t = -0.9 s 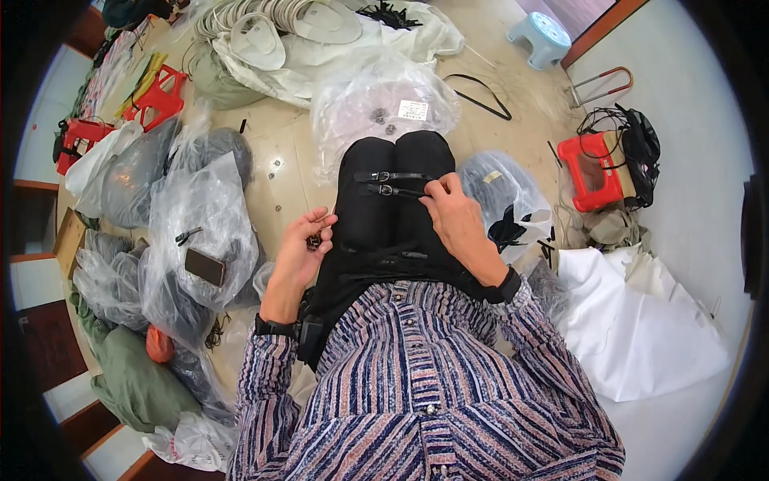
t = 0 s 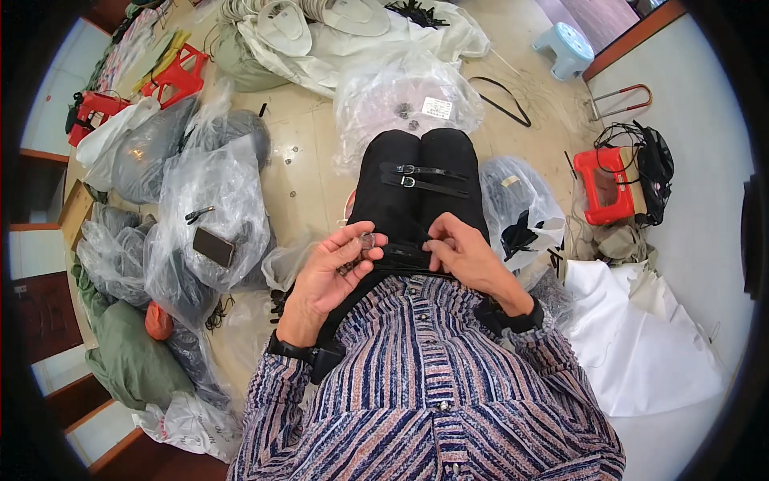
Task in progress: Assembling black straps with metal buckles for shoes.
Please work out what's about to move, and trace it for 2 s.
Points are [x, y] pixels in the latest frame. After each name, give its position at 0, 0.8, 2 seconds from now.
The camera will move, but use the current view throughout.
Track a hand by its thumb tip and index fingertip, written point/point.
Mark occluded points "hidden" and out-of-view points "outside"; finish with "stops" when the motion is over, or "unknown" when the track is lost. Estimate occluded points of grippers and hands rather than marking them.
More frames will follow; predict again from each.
small metal buckles: [365, 243] [369, 246] [386, 257]
plain black strap: [407, 249] [419, 253] [421, 262]
left hand: [357, 238]/[371, 224] [382, 244]/[389, 231] [408, 268]/[413, 249]
right hand: [431, 245]/[431, 239] [440, 264]/[436, 255] [433, 272]/[425, 253]

